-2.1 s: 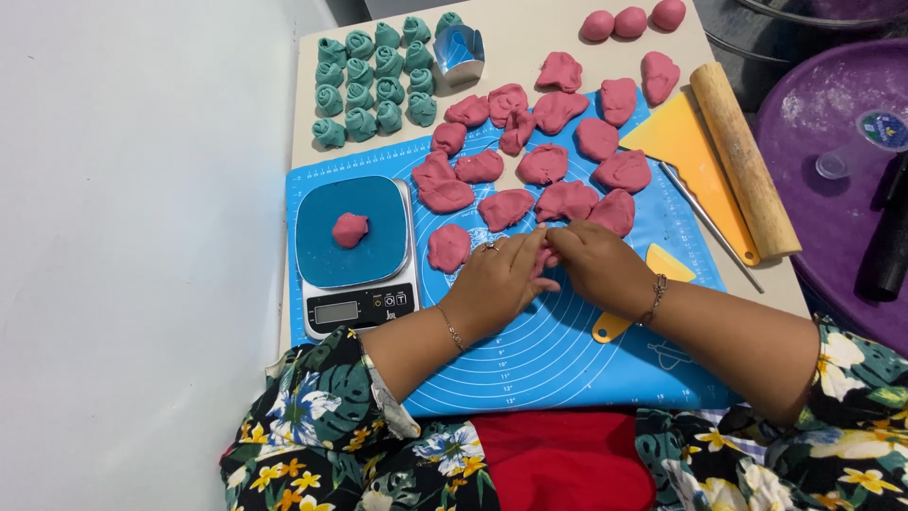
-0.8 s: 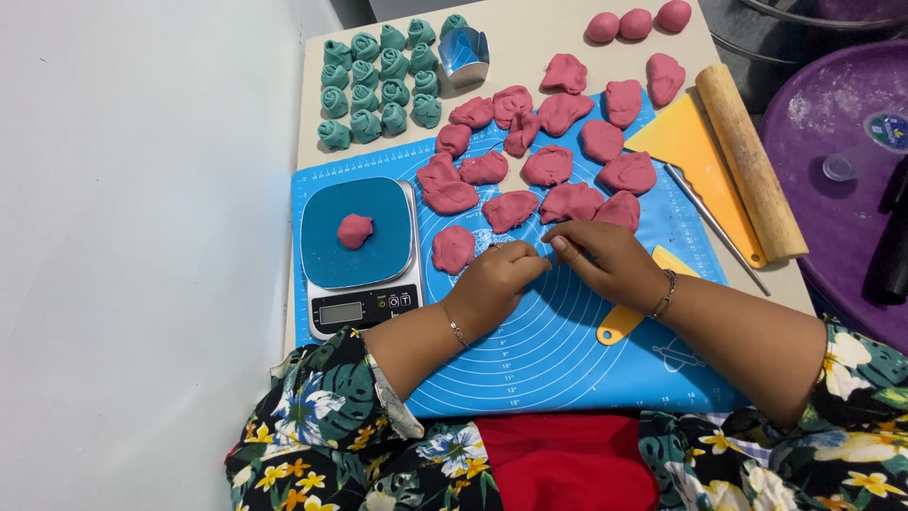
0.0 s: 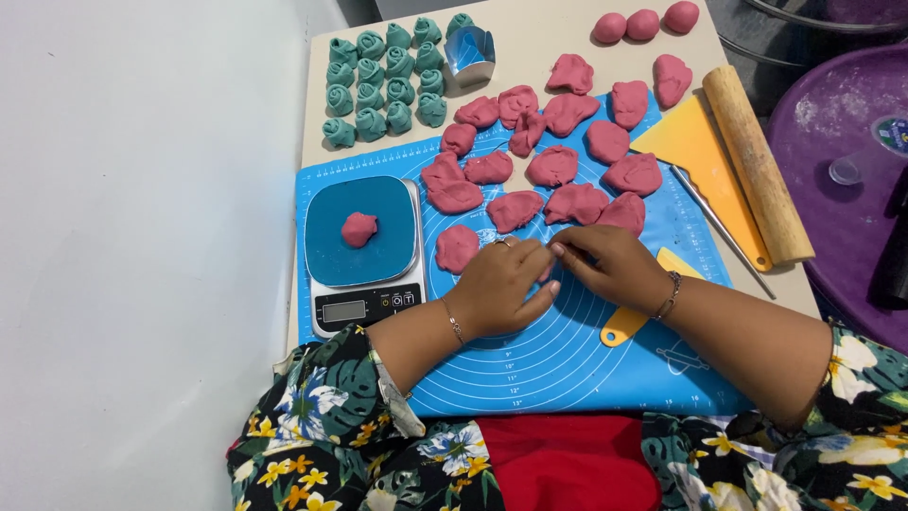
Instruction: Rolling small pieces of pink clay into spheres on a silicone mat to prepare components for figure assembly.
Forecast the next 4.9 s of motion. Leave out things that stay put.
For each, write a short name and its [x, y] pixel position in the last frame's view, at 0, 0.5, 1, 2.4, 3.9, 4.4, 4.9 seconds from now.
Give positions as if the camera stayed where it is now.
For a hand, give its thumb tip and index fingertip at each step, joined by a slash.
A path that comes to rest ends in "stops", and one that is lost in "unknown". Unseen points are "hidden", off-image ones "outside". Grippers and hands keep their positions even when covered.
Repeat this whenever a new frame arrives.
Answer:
left hand: [552, 279]/[543, 271] [558, 287]/[567, 265] [569, 301]/[546, 288] [572, 308]/[550, 302] [574, 314]/[546, 306] [564, 315]/[529, 323] [568, 295]/[590, 263]

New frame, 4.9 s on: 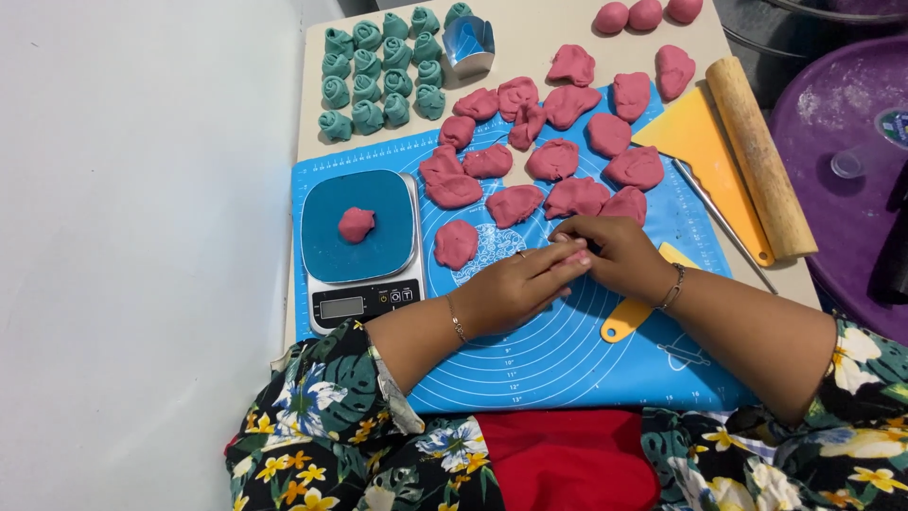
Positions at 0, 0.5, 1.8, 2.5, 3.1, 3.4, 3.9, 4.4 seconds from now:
small pink clay piece: hidden [544, 295] hidden [529, 239] [536, 234] [550, 244] [561, 258] [548, 257]
left hand: [569, 292]/[591, 260] [568, 295]/[552, 288] [574, 252]/[534, 289] [530, 259]/[538, 223] [555, 255]/[540, 202] [560, 268]/[552, 210] [568, 266]/[569, 247] [564, 264]/[529, 277]
right hand: [563, 241]/[551, 237] [561, 239]/[549, 240] [555, 229]/[543, 210] [553, 280]/[548, 242] [534, 279]/[551, 243] [542, 270]/[554, 228] [550, 268]/[560, 265] [545, 275]/[539, 248]

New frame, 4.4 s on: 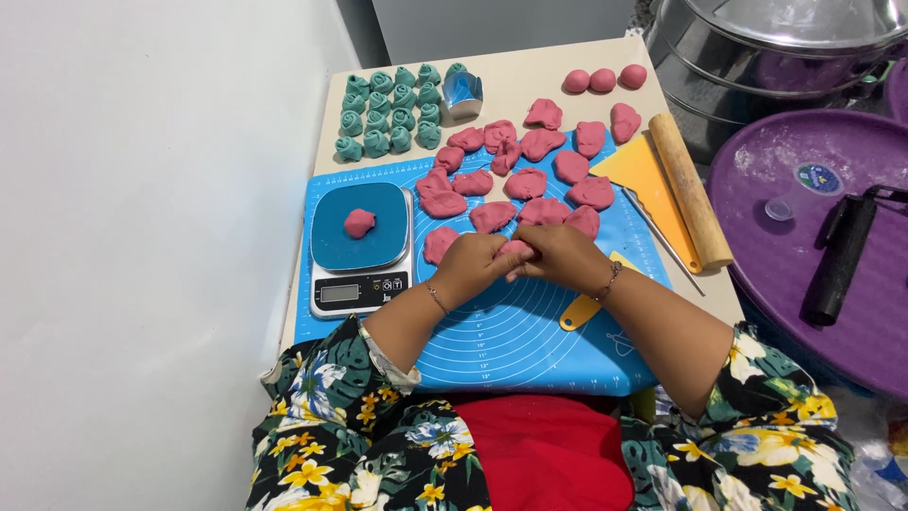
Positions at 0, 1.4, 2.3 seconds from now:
small pink clay piece: [516, 250] [502, 226] [498, 241]
left hand: [526, 249]/[500, 264] [499, 218]/[492, 240] [524, 247]/[516, 230]
right hand: [515, 269]/[511, 247] [522, 250]/[500, 207] [528, 243]/[512, 210]

